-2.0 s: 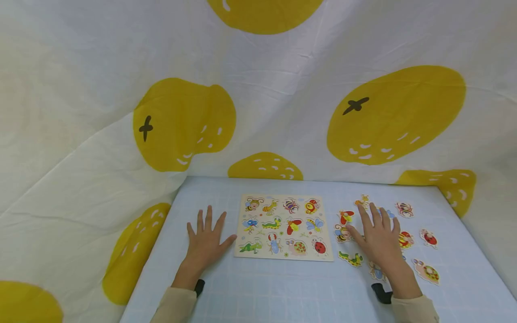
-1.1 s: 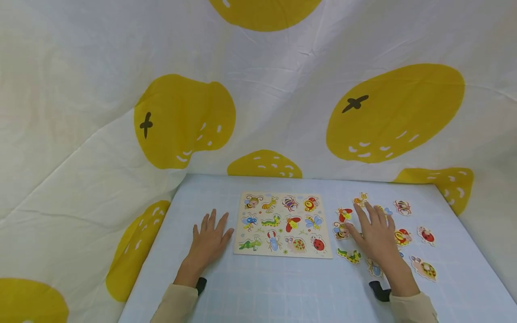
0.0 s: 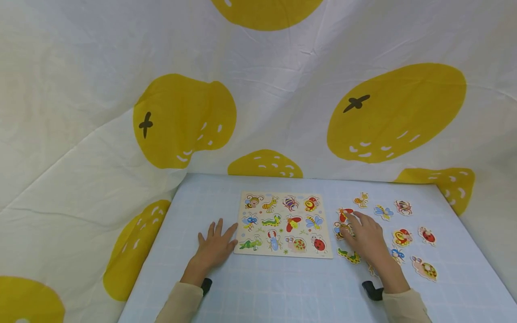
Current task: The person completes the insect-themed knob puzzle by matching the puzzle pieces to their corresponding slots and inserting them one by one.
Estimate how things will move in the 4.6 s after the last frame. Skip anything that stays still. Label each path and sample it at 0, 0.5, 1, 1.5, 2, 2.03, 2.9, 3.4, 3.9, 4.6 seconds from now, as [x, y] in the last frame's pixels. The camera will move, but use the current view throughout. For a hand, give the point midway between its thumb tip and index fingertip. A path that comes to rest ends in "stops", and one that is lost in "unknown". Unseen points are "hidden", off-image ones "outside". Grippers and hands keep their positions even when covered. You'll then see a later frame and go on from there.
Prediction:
bee puzzle piece with blue wings: [341, 231] [341, 231] [340, 231] [340, 231] [340, 230] [340, 230] [335, 227] [323, 223] [307, 215] [280, 206]
right hand: [345, 225] [344, 230] [343, 233] [343, 233] [343, 232] [344, 232] [339, 228] [327, 224] [309, 216] [282, 206]

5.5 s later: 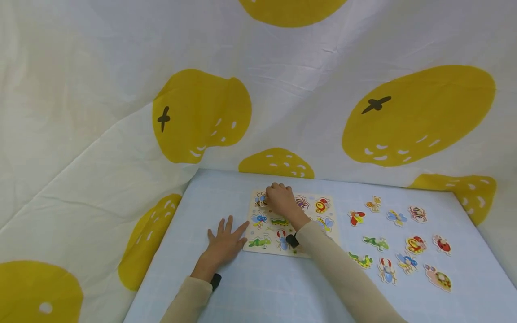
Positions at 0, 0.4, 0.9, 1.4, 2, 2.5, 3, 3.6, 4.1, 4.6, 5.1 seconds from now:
right hand: [266, 200] [262, 198] [261, 197] [260, 197] [261, 199] [268, 194] [282, 197] [302, 204] [323, 203] [348, 202] [371, 199]

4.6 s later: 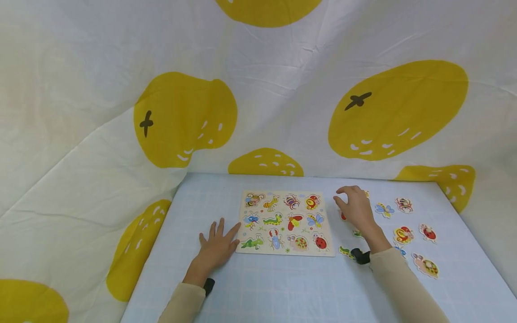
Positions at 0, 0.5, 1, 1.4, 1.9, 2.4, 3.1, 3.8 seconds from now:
orange ant puzzle piece: [367, 194] [367, 194] [362, 197] [362, 197] [362, 197] [359, 196] [343, 194] [318, 195]
right hand: [337, 197] [359, 194] [368, 199] [366, 200] [364, 200] [362, 197] [344, 195] [319, 195]

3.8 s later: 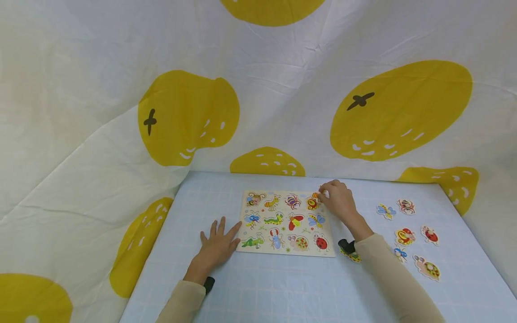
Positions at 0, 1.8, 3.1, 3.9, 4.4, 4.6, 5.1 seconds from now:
orange ant puzzle piece: [319, 195] [270, 203] stops
right hand: [320, 195] [270, 202] [270, 204] [271, 202] [281, 201] [285, 203] [294, 212]

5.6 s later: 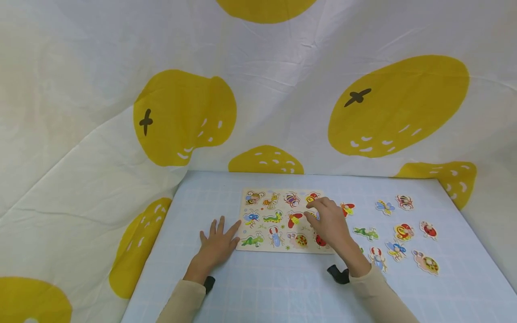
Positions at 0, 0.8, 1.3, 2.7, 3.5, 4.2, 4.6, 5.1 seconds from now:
striped spider puzzle piece: [405, 202] [405, 202] [405, 202] [404, 202] [403, 201] [395, 195] [380, 192] [357, 191]
right hand: [306, 213] [354, 204] [378, 200] [413, 207] [412, 206] [403, 200] [387, 196] [362, 194]

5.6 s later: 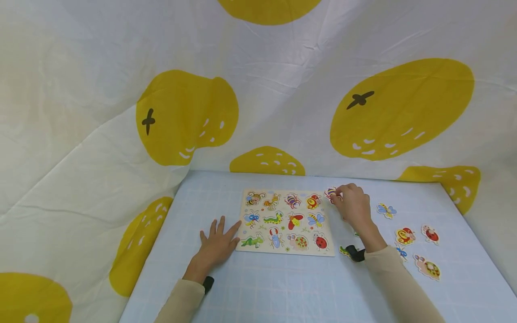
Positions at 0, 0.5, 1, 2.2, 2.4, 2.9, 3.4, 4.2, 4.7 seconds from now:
striped spider puzzle piece: [332, 194] [313, 195] [297, 196] [291, 200] stops
right hand: [336, 197] [315, 197] [299, 199] [293, 202] [293, 202] [293, 202] [293, 202] [293, 203] [298, 199]

